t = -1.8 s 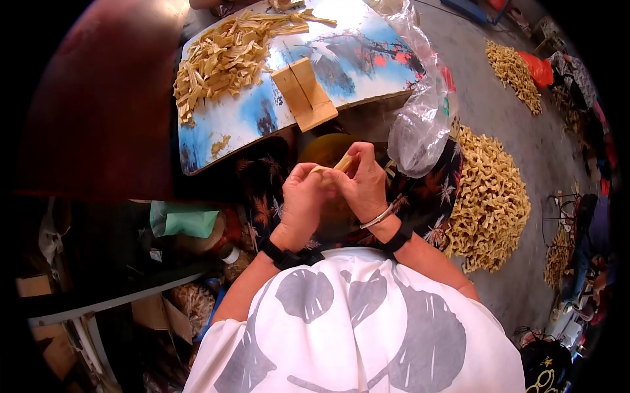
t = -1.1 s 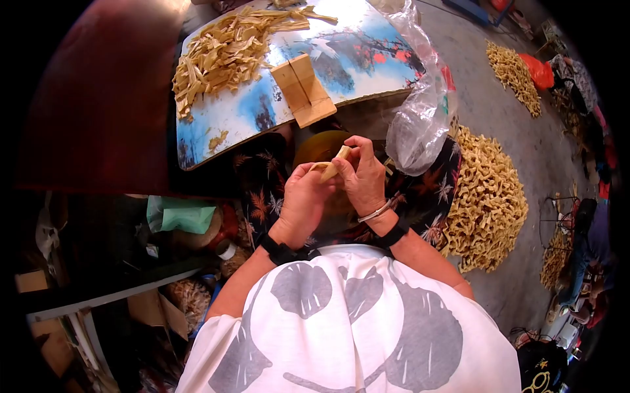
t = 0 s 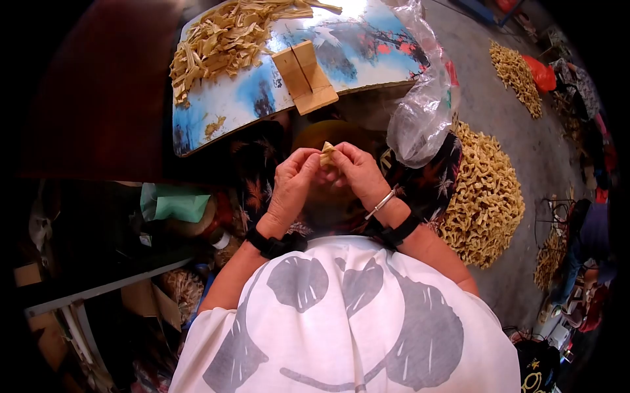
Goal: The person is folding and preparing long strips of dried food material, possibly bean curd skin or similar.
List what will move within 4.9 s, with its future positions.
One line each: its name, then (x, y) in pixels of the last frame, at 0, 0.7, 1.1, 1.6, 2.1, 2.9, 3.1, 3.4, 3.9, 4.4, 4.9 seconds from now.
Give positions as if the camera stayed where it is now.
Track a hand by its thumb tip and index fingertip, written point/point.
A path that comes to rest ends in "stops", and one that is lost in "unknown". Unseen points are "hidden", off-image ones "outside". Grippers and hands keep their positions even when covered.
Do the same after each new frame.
long yellow bean curd skin strip: (327, 154) (303, 152) (325, 153) (325, 166) (318, 165) (302, 84) (296, 59) (289, 65) (287, 121) (322, 137) (338, 169)
yellow bean curd skin knot: hidden hidden hidden hidden hidden hidden hidden (318, 58) (334, 99) hidden hidden
left hand: (321, 158)/(321, 157) (307, 155)/(311, 146) (326, 171)/(326, 180) (311, 170)/(316, 175) (313, 162)/(317, 167) (288, 94)/(289, 96) (283, 64)/(285, 67) (281, 68)/(284, 74) (284, 115)/(286, 113) (304, 147)/(311, 154) (322, 166)/(333, 156)
right hand: (330, 153)/(325, 159) (325, 160)/(326, 151) (322, 152)/(328, 150) (326, 154)/(330, 154) (321, 150)/(326, 157) (318, 67)/(317, 75) (311, 48)/(319, 49) (317, 60)/(320, 57) (341, 99)/(331, 100) (318, 142)/(318, 135) (343, 156)/(341, 158)

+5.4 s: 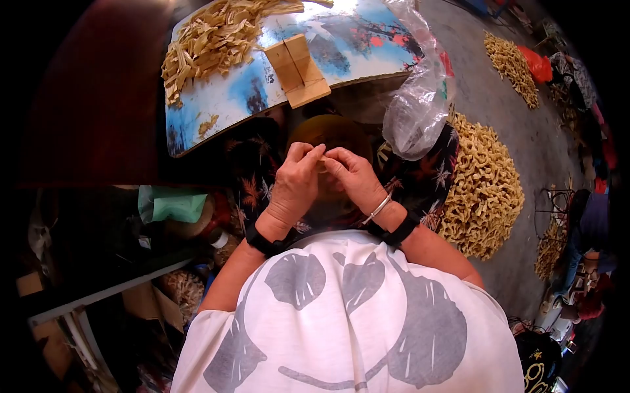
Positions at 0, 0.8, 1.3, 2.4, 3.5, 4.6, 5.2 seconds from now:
long yellow bean curd skin strip: (322, 161) (312, 159) (302, 158) (297, 90) (297, 148) (311, 145) (320, 162)
left hand: (312, 162)/(324, 146) (301, 151)/(302, 150) (302, 146)/(306, 138) (279, 101)/(276, 108) (297, 140)/(307, 145) (302, 158)/(305, 152) (308, 160)/(312, 153)
right hand: (327, 159)/(321, 163) (323, 165)/(319, 169) (321, 161)/(324, 156) (314, 71)/(314, 77) (337, 132)/(341, 149) (313, 167)/(313, 160) (318, 150)/(322, 157)

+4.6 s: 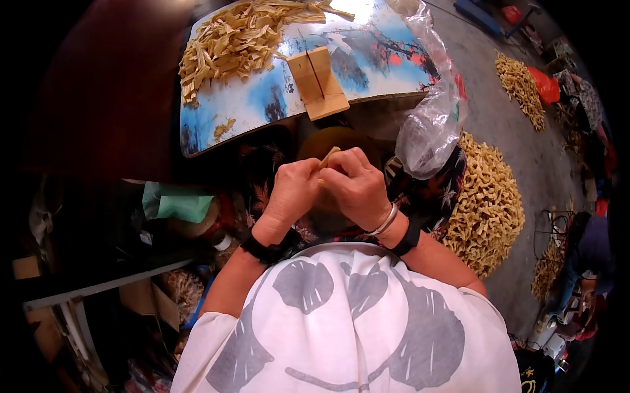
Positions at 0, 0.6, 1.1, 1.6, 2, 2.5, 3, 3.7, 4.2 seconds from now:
long yellow bean curd skin strip: (328, 158) (334, 175) (331, 171) (327, 178) (329, 175) (333, 167) (336, 173) (338, 178) (339, 189)
left hand: (316, 170)/(320, 164) (323, 173)/(327, 166) (332, 172)/(332, 168) (326, 175)/(323, 174) (330, 172)/(327, 173) (326, 170)/(329, 163) (331, 175)/(331, 174) (324, 174)/(324, 169) (334, 177)/(332, 172)
right hand: (329, 180)/(330, 174) (333, 163)/(336, 170) (339, 173)/(342, 169) (333, 180)/(334, 178) (333, 178)/(335, 176) (338, 171)/(339, 164) (340, 184)/(343, 166) (349, 182)/(340, 169) (338, 193)/(341, 184)

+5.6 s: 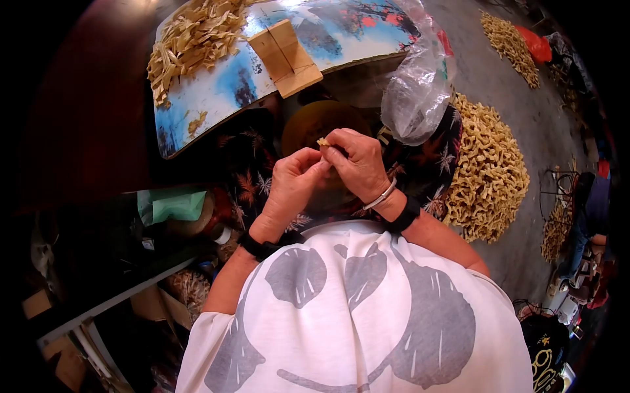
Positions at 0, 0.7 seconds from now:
left hand: (328, 163)/(330, 158) (319, 165)/(321, 169)
right hand: (325, 145)/(330, 144) (319, 160)/(321, 158)

